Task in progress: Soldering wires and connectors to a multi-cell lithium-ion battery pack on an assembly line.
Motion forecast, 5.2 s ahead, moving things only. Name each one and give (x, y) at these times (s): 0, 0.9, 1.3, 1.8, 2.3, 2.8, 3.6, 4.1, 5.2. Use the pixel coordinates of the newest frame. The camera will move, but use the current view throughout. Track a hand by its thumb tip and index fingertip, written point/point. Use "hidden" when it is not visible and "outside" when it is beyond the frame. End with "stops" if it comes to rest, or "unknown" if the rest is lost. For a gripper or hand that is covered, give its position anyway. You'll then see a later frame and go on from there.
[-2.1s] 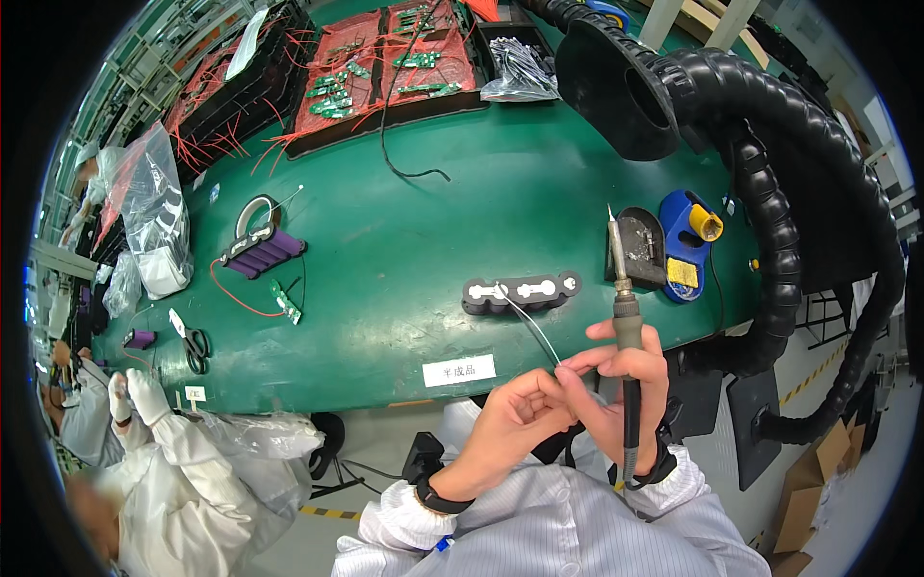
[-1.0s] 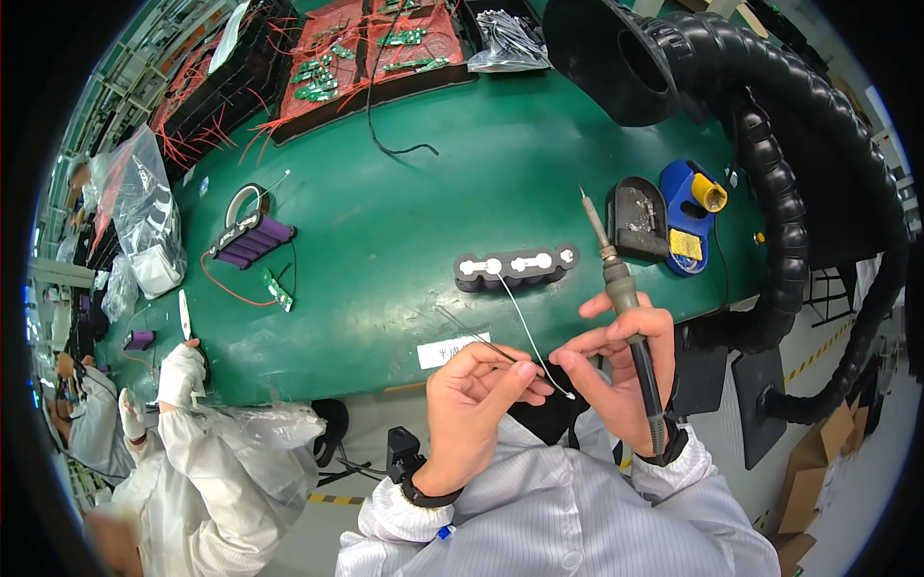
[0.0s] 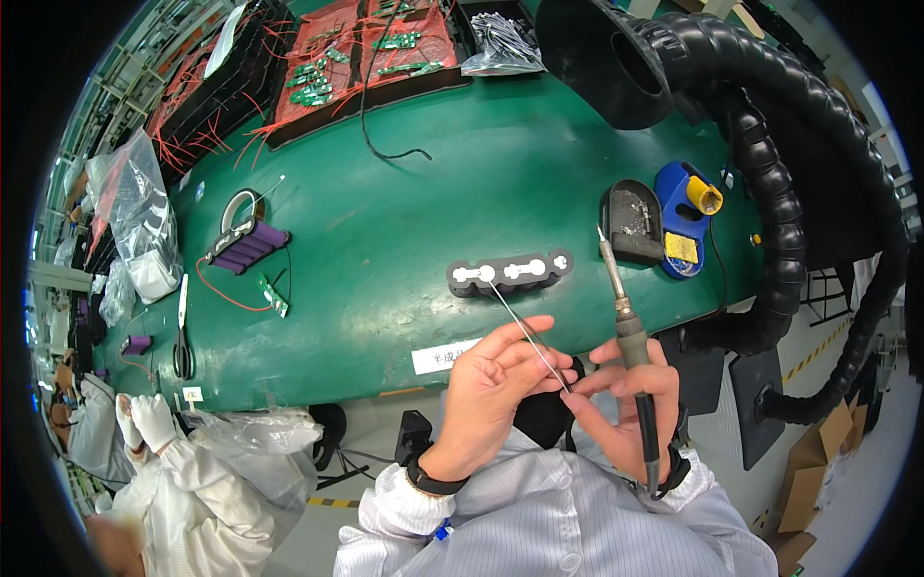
soldering iron: (631, 338) (629, 355) (620, 354) (619, 350) (622, 342) (632, 319) (614, 304) (614, 302) (609, 299)
thin black wires: (531, 358) (528, 327) (540, 340) (539, 377) (513, 326) (505, 328) (507, 317) (505, 316) (510, 307)
left hand: (542, 353)/(549, 324) (539, 347)/(518, 318) (534, 344)/(527, 327) (545, 364)/(537, 336) (526, 357)/(524, 331) (531, 370)/(536, 355) (525, 372)/(531, 353) (526, 372)/(523, 348) (526, 367)/(494, 347)
right hand: (570, 397)/(612, 383) (557, 395)/(584, 406) (550, 401)/(581, 404) (547, 398)/(586, 395) (542, 398)/(592, 388) (552, 380)/(601, 368) (544, 372)/(589, 351) (541, 376)/(588, 354) (536, 370)/(584, 348)

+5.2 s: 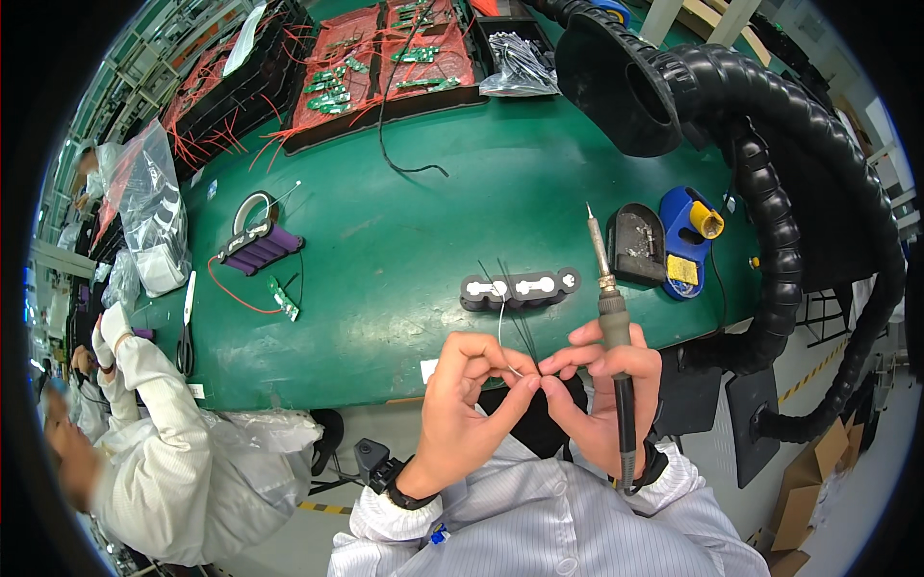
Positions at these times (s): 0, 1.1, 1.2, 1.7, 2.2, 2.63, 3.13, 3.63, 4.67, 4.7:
soldering iron: (614, 317) (604, 310) (607, 310) (617, 301) (616, 301) (609, 298) (616, 275) (653, 330) (675, 314) (675, 314)
thin black wires: (520, 322) (524, 323) (524, 324) (532, 310) (532, 316) (514, 318) (557, 322) (604, 342) hidden hidden
left hand: (532, 379)/(503, 360) (529, 377)/(495, 364) (529, 378)/(495, 364) (530, 378)/(525, 344) (528, 379)/(534, 345) (522, 389)/(534, 375) (504, 386)/(522, 383) (471, 339)/(499, 319) (490, 305)/(488, 297) (491, 305)/(489, 296)
right hand: (541, 383)/(589, 363) (532, 370)/(581, 354) (535, 370)/(582, 351) (545, 367)/(599, 335) (545, 371)/(599, 331) (539, 369)/(588, 328) (534, 340)/(583, 310) (565, 363)/(627, 343) (626, 346)/(650, 333) (630, 348)/(654, 331)

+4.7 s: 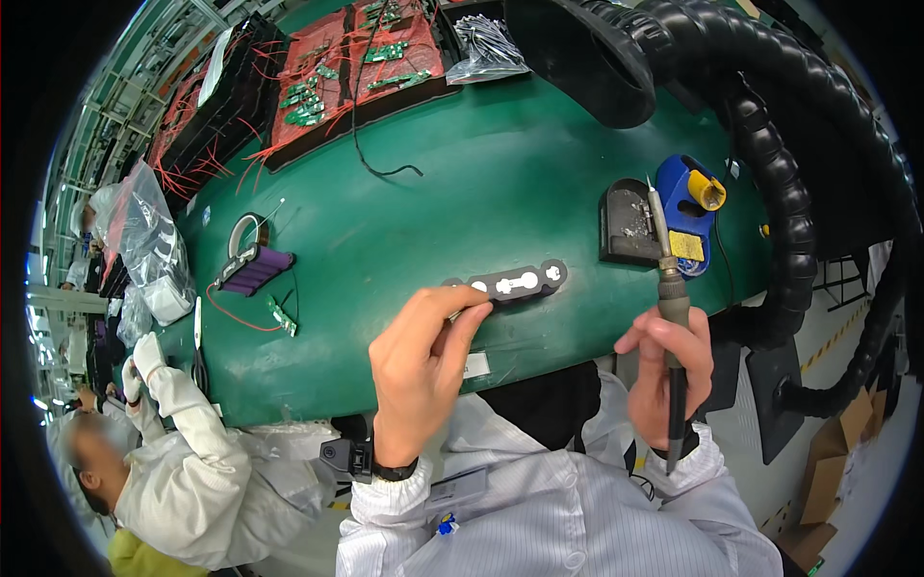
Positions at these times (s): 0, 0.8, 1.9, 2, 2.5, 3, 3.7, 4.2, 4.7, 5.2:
soldering iron: (673, 300) (624, 353) (616, 351) (616, 351) (616, 350) (615, 350) (614, 350) (614, 348) (641, 327) (652, 330)
left hand: (472, 307)/(468, 298) (483, 302)/(490, 293) (486, 304)/(494, 291) (486, 304)/(494, 291) (485, 305)/(493, 291) (486, 306)/(494, 292) stops
right hand: (626, 340)/(648, 323) (606, 373)/(622, 328) (594, 361)/(609, 326) (595, 360)/(610, 326) unknown

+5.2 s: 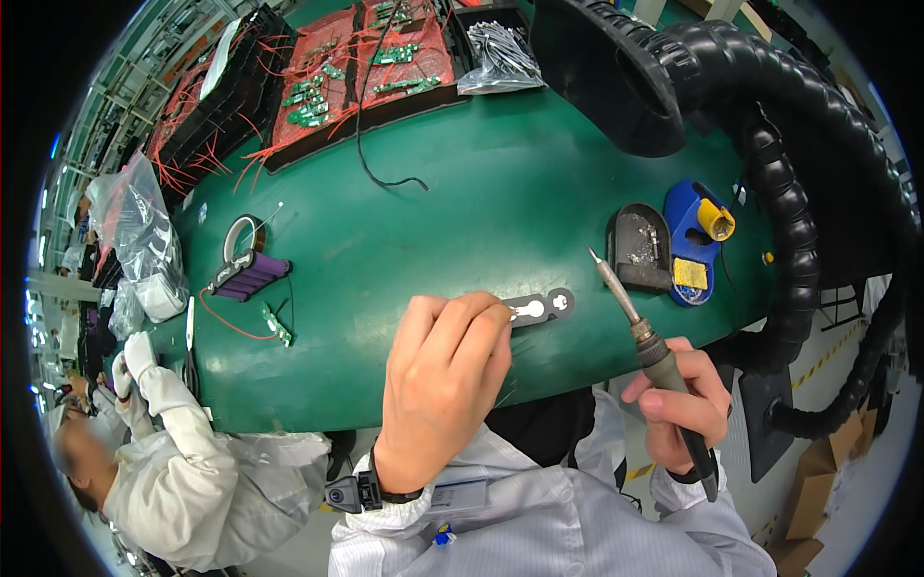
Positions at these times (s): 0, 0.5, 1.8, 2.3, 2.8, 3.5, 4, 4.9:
soldering iron: (658, 364) (666, 358) (546, 272) (502, 254) (535, 237) (490, 243) (513, 245) (555, 367)
purple battery pack with black holder: (513, 312) (515, 309) (476, 304) (482, 292) (501, 278) (492, 277) (493, 275) (507, 277)
thin black wires: hidden hidden hidden hidden (475, 321) (444, 328) (440, 340) (454, 331)
left hand: (496, 332)/(507, 311) (521, 331)/(533, 274) (467, 359)/(444, 327) (489, 362)/(470, 338) (477, 364)/(471, 344) (457, 369)/(463, 344) (465, 384)/(475, 369) (472, 392)/(485, 378)
right hand: (625, 396)/(632, 401) (634, 384)/(635, 395) (507, 327)/(501, 327) (511, 312)/(487, 298) (523, 304)/(505, 291) (512, 296)/(483, 282) (517, 304)/(499, 288) (516, 409)/(525, 409)

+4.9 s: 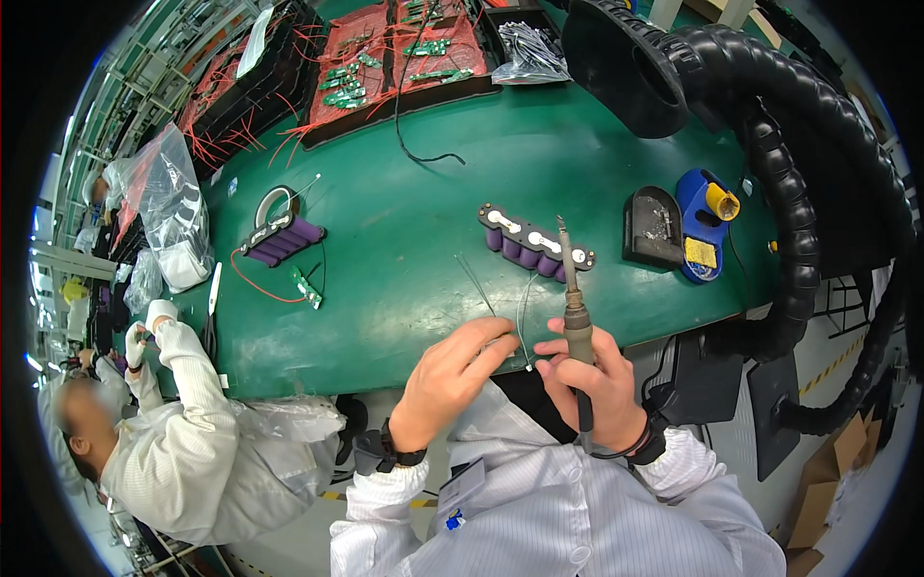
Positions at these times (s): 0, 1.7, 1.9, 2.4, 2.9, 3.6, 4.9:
soldering iron: (577, 329) (579, 331) (577, 334) (577, 330) (591, 336) (574, 275) (586, 269)
thin black wires: (482, 296) (508, 306) (503, 313) (484, 321) (492, 308) (501, 288) (452, 319)
left hand: (497, 355)/(511, 339) (523, 348)/(480, 306) (522, 353)/(489, 316) (510, 353)/(488, 311) (508, 347)/(497, 309) (509, 347)/(512, 315) (499, 343)/(497, 300)
right hand: (539, 372)/(550, 367) (523, 370)/(551, 367) (524, 374)/(550, 370) (519, 374)/(544, 359) (541, 371)/(562, 370) (520, 333)/(542, 326) (531, 325)/(565, 312)

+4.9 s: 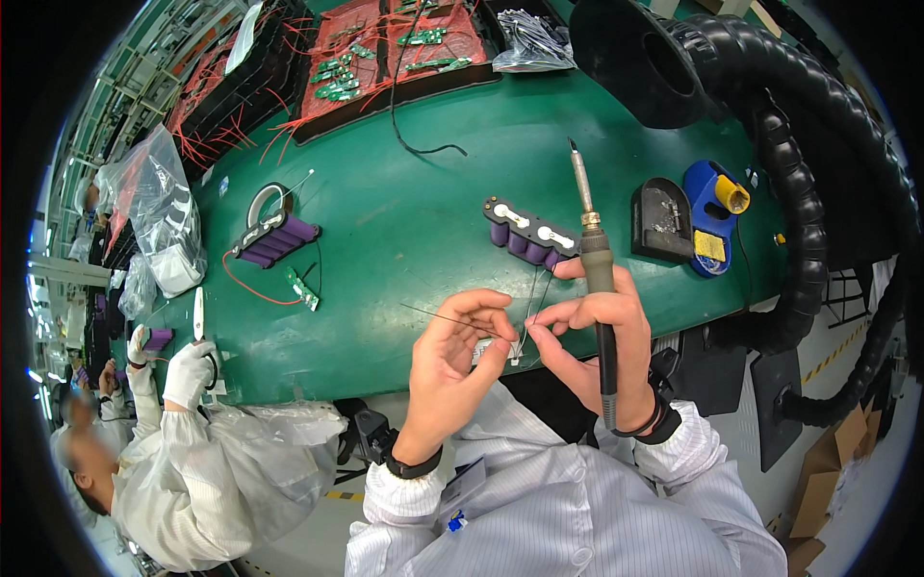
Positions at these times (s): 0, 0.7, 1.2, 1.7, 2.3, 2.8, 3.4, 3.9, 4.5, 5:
soldering iron: (598, 265) (592, 262) (596, 258) (608, 224) (607, 219) (689, 258) (685, 296) (665, 301) stops
purple battery pack with black holder: (537, 235) (537, 235) (536, 237) (538, 241) (563, 250) stops
thin black wires: (456, 320) (451, 305) (514, 301) (489, 264) (515, 268) (523, 290) stops
left hand: (506, 344)/(503, 298) (465, 305)/(488, 273) (526, 303)/(541, 277) (510, 245)/(527, 223) (534, 251)/(541, 233) (531, 261)/(540, 244) stops
right hand: (539, 324)/(578, 312) (534, 327)/(559, 309) (530, 317)/(569, 303) (559, 271)/(582, 251) (576, 276)/(594, 250) (648, 304)/(676, 257) (671, 312)/(679, 268) (636, 313)/(650, 273) stops

